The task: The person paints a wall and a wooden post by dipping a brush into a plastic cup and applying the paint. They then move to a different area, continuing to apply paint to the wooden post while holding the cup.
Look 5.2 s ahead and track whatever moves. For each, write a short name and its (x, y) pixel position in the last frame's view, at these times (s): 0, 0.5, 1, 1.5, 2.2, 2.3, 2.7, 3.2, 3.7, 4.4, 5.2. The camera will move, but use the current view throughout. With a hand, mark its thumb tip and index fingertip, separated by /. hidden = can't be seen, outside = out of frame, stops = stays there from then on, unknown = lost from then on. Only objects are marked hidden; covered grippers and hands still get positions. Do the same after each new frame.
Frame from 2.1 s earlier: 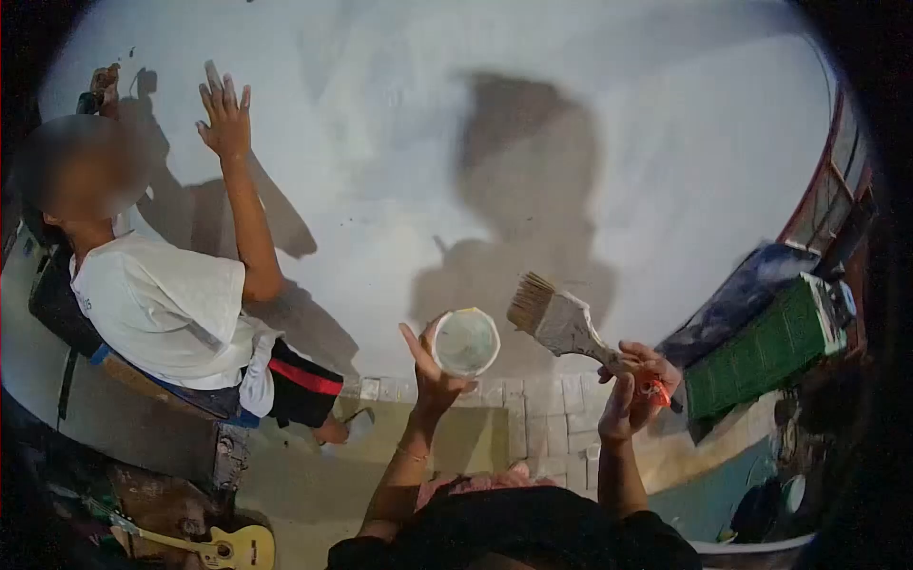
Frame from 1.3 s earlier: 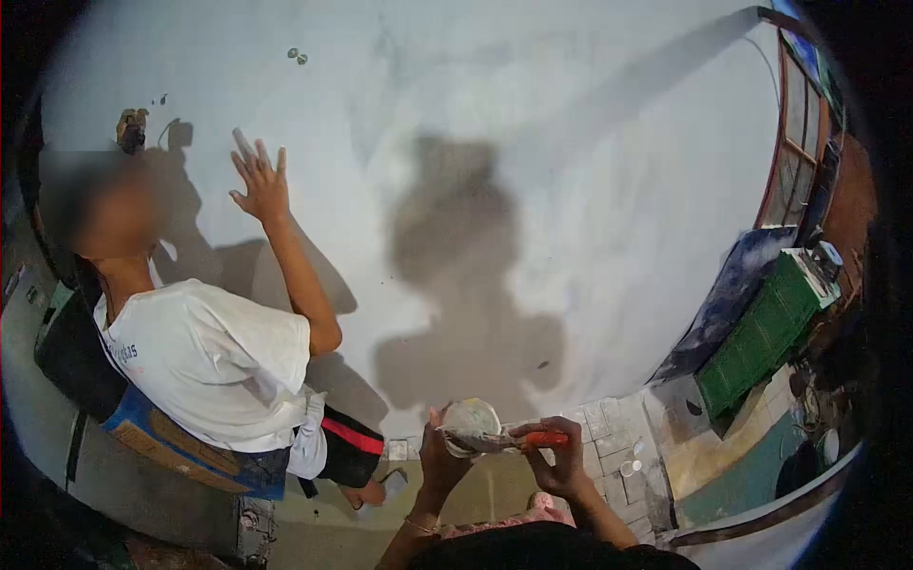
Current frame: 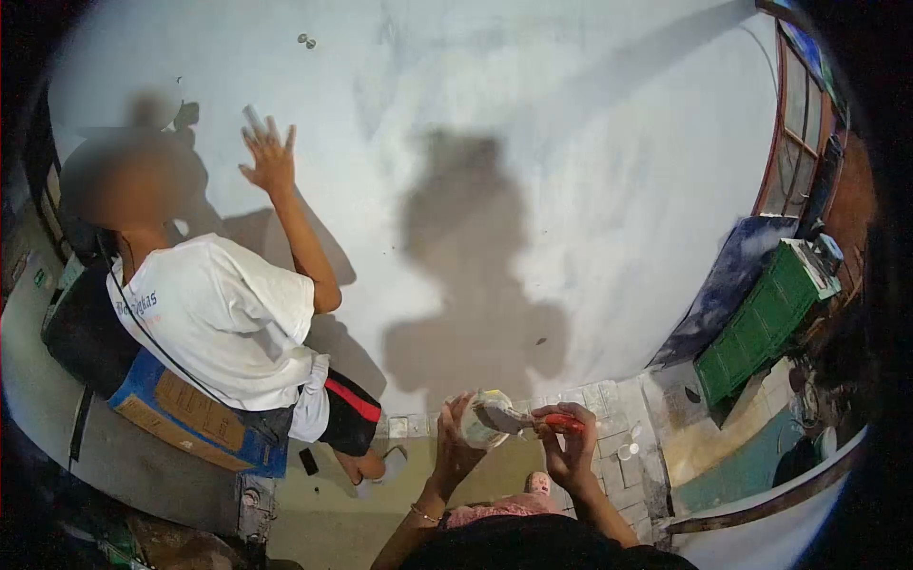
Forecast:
clear plastic paint cup: (485, 420) (472, 425) (442, 406) (457, 407) (441, 405) (444, 404) (429, 403) (411, 399) (404, 368) (369, 366) (372, 382)
paintbrush with orange-tipped handle: (522, 420) (502, 432) (515, 424) (485, 423) (489, 410) (491, 409) (492, 396) (436, 190) (363, 163) (356, 55) hidden
left hand: (499, 435)/(450, 398) (482, 440)/(441, 402) (450, 418)/(407, 376) (461, 416)/(397, 394) (472, 413)/(382, 408) (472, 414)/(380, 407) (459, 413)/(369, 400) (441, 409)/(362, 397) (436, 373)/(361, 371) (391, 380)/(325, 367) (398, 395)/(330, 376)
right hand: (540, 428)/(557, 406) (533, 425)/(547, 411) (571, 440)/(595, 421) (486, 436)/(508, 421) (534, 413)/(551, 406) (540, 412)/(554, 406) (549, 402)/(554, 395) (450, 225)/(451, 207) (370, 195)/(361, 188) (367, 64)/(355, 56) outside

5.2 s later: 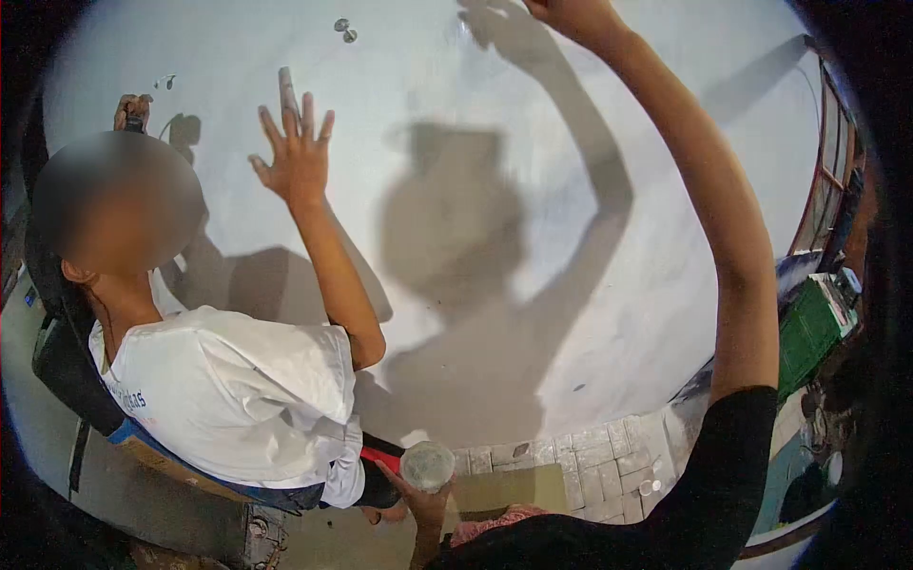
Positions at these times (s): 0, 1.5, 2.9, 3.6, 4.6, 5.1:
clear plastic paint cup: (427, 466) (457, 464) (618, 297) (627, 277) (630, 302) (642, 325)
paintbrush with orange-tipped handle: hidden (534, 422) (695, 358) stops
left hand: (457, 478)/(377, 460) (484, 476)/(408, 452) (627, 310)/(576, 291) (632, 284)/(602, 302) (650, 306)/(575, 314) (659, 328)/(570, 343)
right hand: outside (561, 421)/(564, 412) (725, 368)/(728, 367) (718, 361)/(720, 359) (717, 369)/(720, 368) (722, 365)/(722, 359)

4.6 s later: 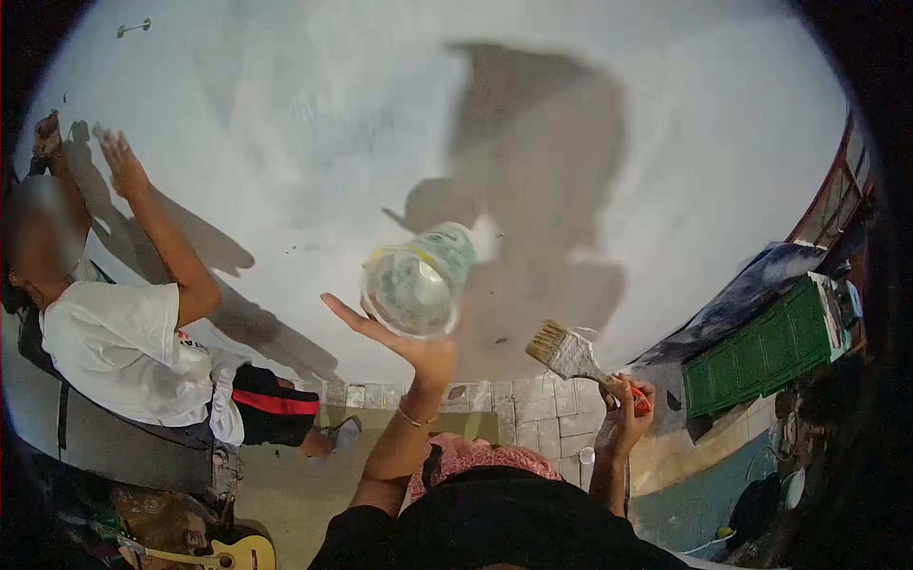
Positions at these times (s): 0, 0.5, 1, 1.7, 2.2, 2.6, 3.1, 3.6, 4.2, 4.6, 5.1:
clear plastic paint cup: (419, 281) (451, 315) (475, 324) (490, 320) (483, 336) (476, 351) (460, 350) (425, 356) (469, 368) (472, 374) (473, 384)
paintbrush with orange-tipped handle: (588, 368) (588, 363) (566, 403) (542, 343) (568, 330) (595, 326) (689, 213) (794, 137) (661, 353) (656, 343) (630, 344)
left hand: (457, 291)/(323, 294) (466, 329)/(338, 326) (503, 340)/(376, 322) (517, 338)/(415, 320) (506, 359)/(419, 317) (498, 374)/(419, 328) (483, 369)/(407, 325) (454, 373)/(371, 340) (492, 392)/(424, 340) (493, 398)/(430, 345) (493, 405)/(424, 358)
right hand: (625, 385)/(633, 383) (630, 384)/(635, 373) (614, 465)/(641, 455) (594, 347)/(595, 342) (620, 361)/(612, 356) (631, 369)/(623, 356) (669, 284)/(674, 268) (786, 199)/(793, 188) (686, 382)/(682, 372) (685, 380)/(680, 371) (641, 366)/(640, 355)

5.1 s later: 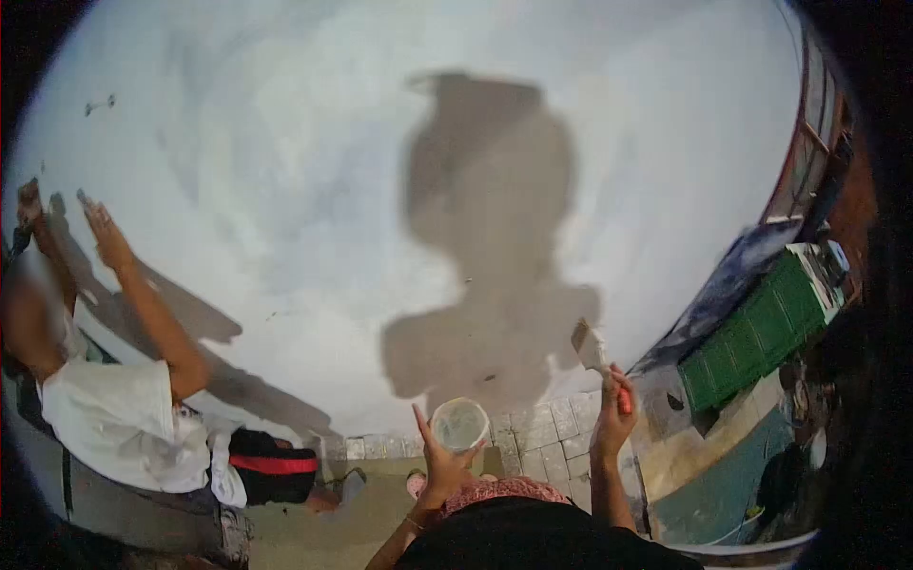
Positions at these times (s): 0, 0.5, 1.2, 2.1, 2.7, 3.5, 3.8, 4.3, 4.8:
clear plastic paint cup: (459, 425) (375, 449) (321, 454) (358, 507) outside outside outside outside outside
paintbrush with orange-tipped handle: (602, 365) (318, 233) (344, 342) (363, 526) outside outside outside outside outside
left hand: (482, 441)/(411, 406) (404, 461)/(334, 433) (344, 469)/(282, 436) (381, 524)/(328, 476) outside outside outside unknown
right hand: (616, 383)/(614, 373) (333, 315)/(319, 296) (359, 382)/(349, 380) (375, 529)/(376, 518) outside outside outside outside outside

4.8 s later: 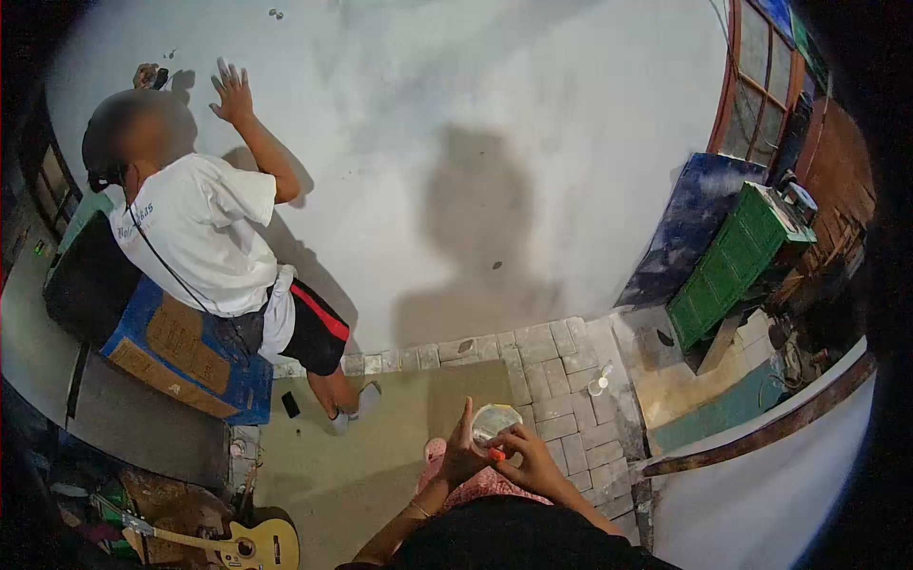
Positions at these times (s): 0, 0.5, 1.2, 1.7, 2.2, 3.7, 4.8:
clear plastic paint cup: (496, 426) hidden hidden (483, 420) (484, 420) (460, 415) (475, 411)
paintbrush with orange-tipped handle: (492, 447) (486, 450) (475, 444) (477, 441) (478, 442) (457, 432) (470, 428)
right hand: (493, 462)/(492, 445) (487, 464)/(485, 447) (478, 458)/(476, 440) (480, 456)/(479, 438) (479, 454)/(478, 439) (486, 492)/(475, 485) (499, 488)/(484, 475)

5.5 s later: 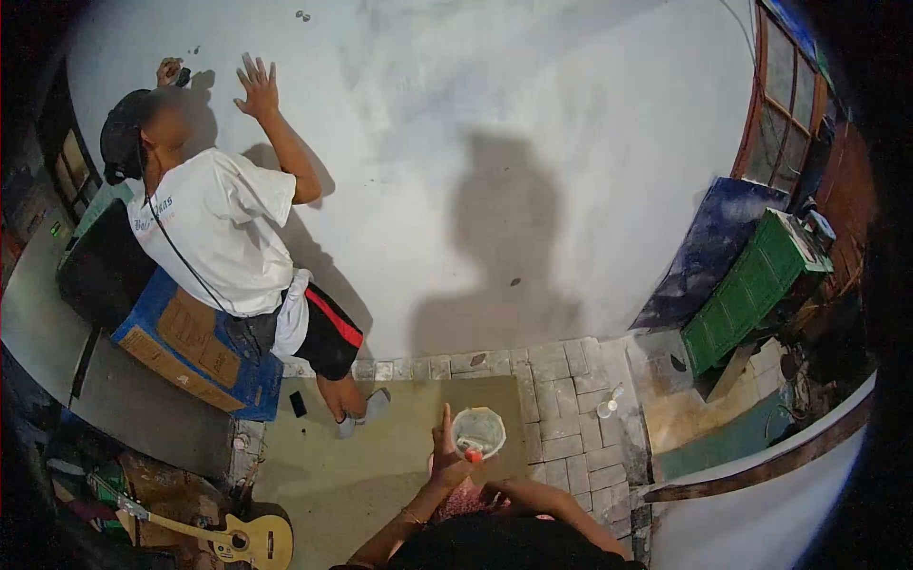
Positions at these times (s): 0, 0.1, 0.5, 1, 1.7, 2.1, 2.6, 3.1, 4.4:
clear plastic paint cup: (478, 432) (477, 432) (476, 434) (481, 430) (486, 426) (484, 431) (491, 419) (493, 413) (516, 411)
paintbrush with orange-tipped handle: (469, 449) (467, 448) (465, 448) (471, 445) (477, 443) (475, 446) (483, 432) (483, 426) (506, 411)
left hand: (494, 458)/(444, 407) (492, 456)/(442, 407) (495, 460)/(447, 408) (499, 455)/(451, 404) (498, 450)/(457, 400) (498, 453)/(458, 405) (500, 439)/(466, 395) (500, 436)/(471, 386) (520, 436)/(504, 381)
right hand: (498, 514)/(484, 498) (496, 515)/(482, 500) (496, 512)/(479, 499) (497, 510)/(481, 491) (499, 507)/(482, 487) (495, 511)/(489, 496) (481, 461)/(493, 429) (482, 443)/(483, 418) (503, 425)/(503, 406)

